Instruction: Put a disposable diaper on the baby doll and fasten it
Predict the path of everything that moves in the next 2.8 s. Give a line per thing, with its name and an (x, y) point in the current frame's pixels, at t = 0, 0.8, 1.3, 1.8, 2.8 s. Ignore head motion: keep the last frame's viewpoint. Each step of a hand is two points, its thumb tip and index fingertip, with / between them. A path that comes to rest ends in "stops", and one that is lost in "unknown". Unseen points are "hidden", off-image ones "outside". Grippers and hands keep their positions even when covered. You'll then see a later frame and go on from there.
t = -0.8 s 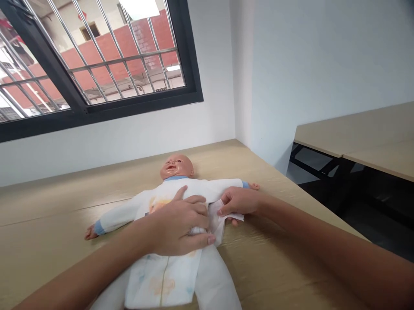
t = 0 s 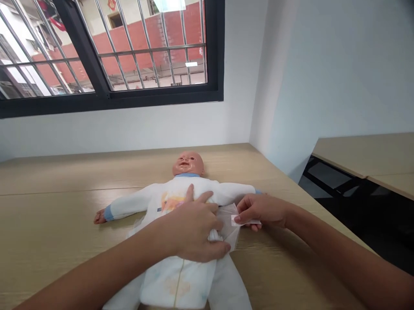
white patterned disposable diaper: (182, 265) (177, 257) (177, 258) (178, 255) (185, 242)
left hand: (229, 250)/(211, 242) (208, 226)/(216, 232) (218, 245)/(219, 217) (216, 243)/(214, 187) (197, 239)/(201, 194)
right hand: (234, 223)/(245, 224) (221, 204)/(226, 209) (212, 195)/(218, 208) (199, 208)/(203, 210) (205, 172)/(215, 180)

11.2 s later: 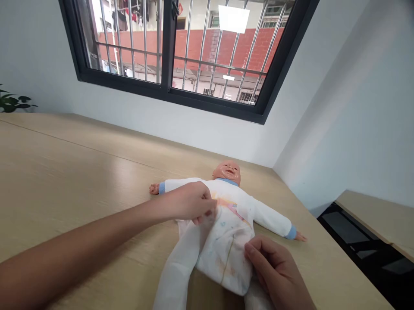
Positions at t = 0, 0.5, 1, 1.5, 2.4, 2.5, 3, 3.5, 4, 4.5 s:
white patterned disposable diaper: (228, 244) (227, 245) (226, 245) (226, 245) (228, 243) (229, 245) (228, 223) (228, 228) (226, 235) (222, 238)
left hand: (212, 205)/(209, 214) (223, 205)/(216, 203) (232, 199)/(220, 205) (229, 205)/(214, 204) (226, 197)/(225, 192) (232, 201)/(230, 194) (233, 209)/(217, 201) (222, 199)/(212, 197) (218, 195)/(211, 192) (214, 202)/(201, 195)
right hand: (245, 245)/(250, 268) (245, 244)/(251, 267) (239, 273)/(244, 285) (242, 273)/(249, 286) (252, 225)/(252, 236) (251, 225)/(250, 236) unknown

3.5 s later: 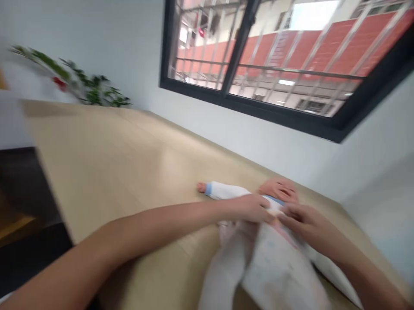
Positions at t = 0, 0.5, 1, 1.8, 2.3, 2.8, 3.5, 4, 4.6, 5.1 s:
white patterned disposable diaper: (279, 263) (278, 271) (272, 272) (269, 270) (272, 276) (277, 277) (278, 271) (276, 270) (278, 273) (279, 273)
left hand: (275, 224)/(263, 218) (272, 218)/(263, 211) (266, 224)/(250, 211) (270, 223)/(249, 208) (271, 223)/(253, 214) (254, 215)/(254, 215) (257, 218)/(265, 216) (238, 210)/(242, 206) (216, 222)/(222, 214) (233, 211)/(234, 203)
right hand: (279, 217)/(298, 231) (273, 208)/(284, 222) (293, 213)/(296, 221) (314, 251)/(324, 255) (308, 245)/(307, 243) (278, 226)/(276, 219) (276, 218)/(276, 209) (267, 215)/(269, 209) (264, 217)/(264, 214) (265, 217)/(263, 214)

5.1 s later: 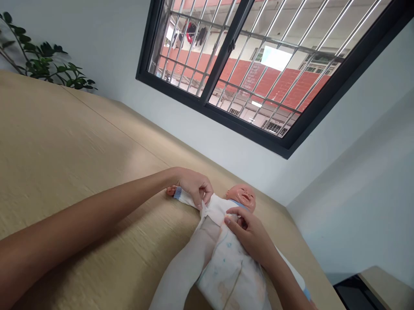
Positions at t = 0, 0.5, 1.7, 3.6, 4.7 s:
white patterned disposable diaper: (233, 267) (232, 268) (233, 266) (218, 255) (218, 269)
left hand: (200, 213)/(201, 204) (219, 212)/(216, 207) (214, 220)/(209, 214) (197, 229)/(196, 213) (224, 227)/(214, 218)
right hand: (227, 218)/(226, 215) (229, 216)/(231, 211) (233, 210)/(234, 210) (207, 218)/(202, 223) (200, 244)/(209, 247)

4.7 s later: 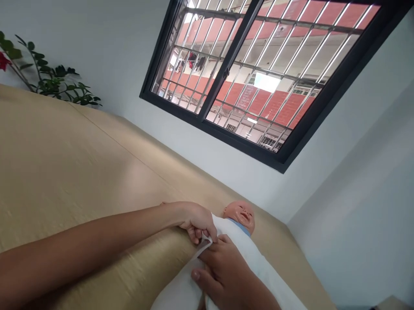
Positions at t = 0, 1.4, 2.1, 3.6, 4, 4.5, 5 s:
white patterned disposable diaper: (211, 300) outside outside outside outside outside outside
left hand: (219, 248)/(209, 238) (238, 249)/(229, 251) (199, 273)/(213, 242) outside outside outside outside
right hand: (192, 268)/(202, 272) (230, 248)/(230, 242) (261, 246)/(266, 256) outside outside outside outside

